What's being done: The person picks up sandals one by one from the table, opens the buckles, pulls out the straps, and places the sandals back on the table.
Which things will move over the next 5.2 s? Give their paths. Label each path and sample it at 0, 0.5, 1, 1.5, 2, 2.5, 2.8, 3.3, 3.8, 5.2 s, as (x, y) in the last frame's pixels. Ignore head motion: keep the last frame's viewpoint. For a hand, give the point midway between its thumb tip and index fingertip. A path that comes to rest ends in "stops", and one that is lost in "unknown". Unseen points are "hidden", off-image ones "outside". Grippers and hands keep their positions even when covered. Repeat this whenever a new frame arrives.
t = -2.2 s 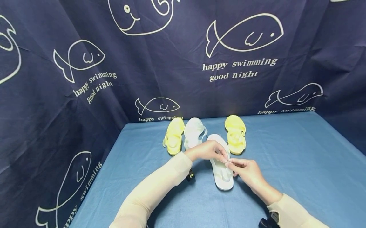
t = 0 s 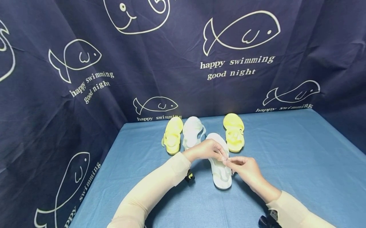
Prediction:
left hand: (229, 160) (229, 160) (224, 156) (221, 154) (218, 148) (219, 143) (219, 137) (220, 137) (218, 140) (214, 150)
right hand: (229, 161) (231, 160) (234, 159) (234, 160) (234, 160) (232, 160) (231, 161) (230, 162) (230, 165) (234, 169)

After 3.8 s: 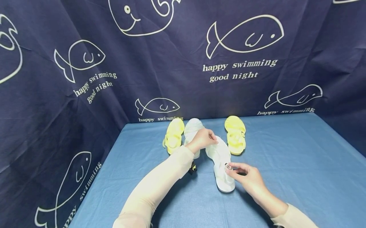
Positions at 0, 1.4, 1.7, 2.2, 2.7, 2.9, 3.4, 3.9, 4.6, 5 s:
white sandal: (221, 164) (221, 164) (220, 164) (220, 164) (218, 159) (217, 157) (217, 153) (215, 147) (216, 143) (215, 140)
left hand: (220, 143) (215, 152) (220, 170) (224, 179) (221, 173) (220, 170) (218, 164) (217, 158) (218, 153) (218, 149)
right hand: (231, 168) (235, 171) (236, 175) (235, 178) (232, 173) (231, 170) (229, 165) (228, 159) (228, 154) (227, 150)

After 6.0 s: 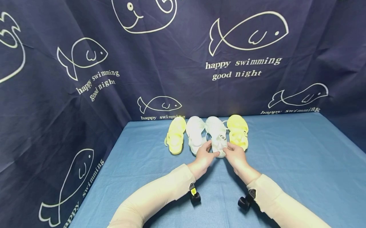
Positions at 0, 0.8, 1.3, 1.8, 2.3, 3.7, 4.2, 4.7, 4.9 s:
yellow sandal: (238, 134) (238, 134) (238, 134) (238, 134) (238, 134) (239, 134) (241, 135) (243, 138) (243, 140)
left hand: (220, 147) (219, 147) (221, 141) (230, 136) (240, 138) (244, 141) (244, 141) (246, 143) (246, 145)
right hand: (230, 146) (231, 147) (233, 143) (237, 137) (247, 137) (250, 140) (253, 142) (256, 145) (256, 146)

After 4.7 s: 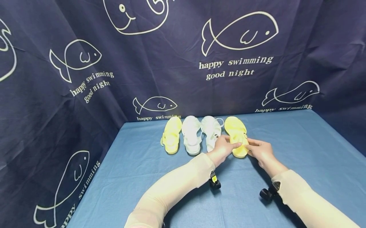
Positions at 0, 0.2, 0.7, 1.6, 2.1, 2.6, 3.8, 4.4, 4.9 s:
yellow sandal: (237, 137) (237, 139) (239, 144) (239, 151) (240, 155) (240, 156) stops
left hand: (240, 141) (240, 143) (240, 153) (240, 163) (241, 166) (241, 167) (254, 153) (253, 157) (249, 160)
right hand: (250, 143) (250, 144) (251, 150) (254, 159) (254, 163) stops

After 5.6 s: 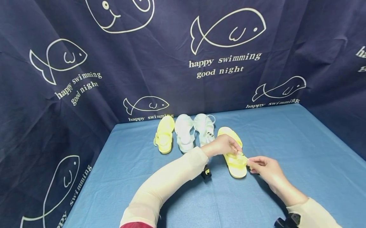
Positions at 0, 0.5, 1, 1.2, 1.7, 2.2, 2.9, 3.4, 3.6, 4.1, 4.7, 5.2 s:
right hand: (252, 162) (251, 162) (252, 161) (254, 158) (253, 157) (253, 159) (254, 157) (253, 155) (253, 154) (253, 160) (252, 159) (250, 157)

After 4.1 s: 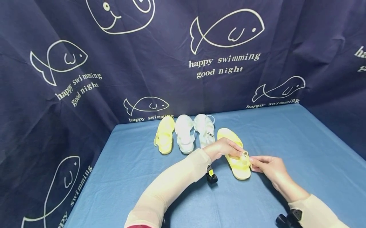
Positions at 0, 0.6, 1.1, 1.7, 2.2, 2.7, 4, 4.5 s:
right hand: (254, 160) (252, 159) (250, 156) (250, 159) (251, 158) (251, 154) (250, 151) (250, 149)

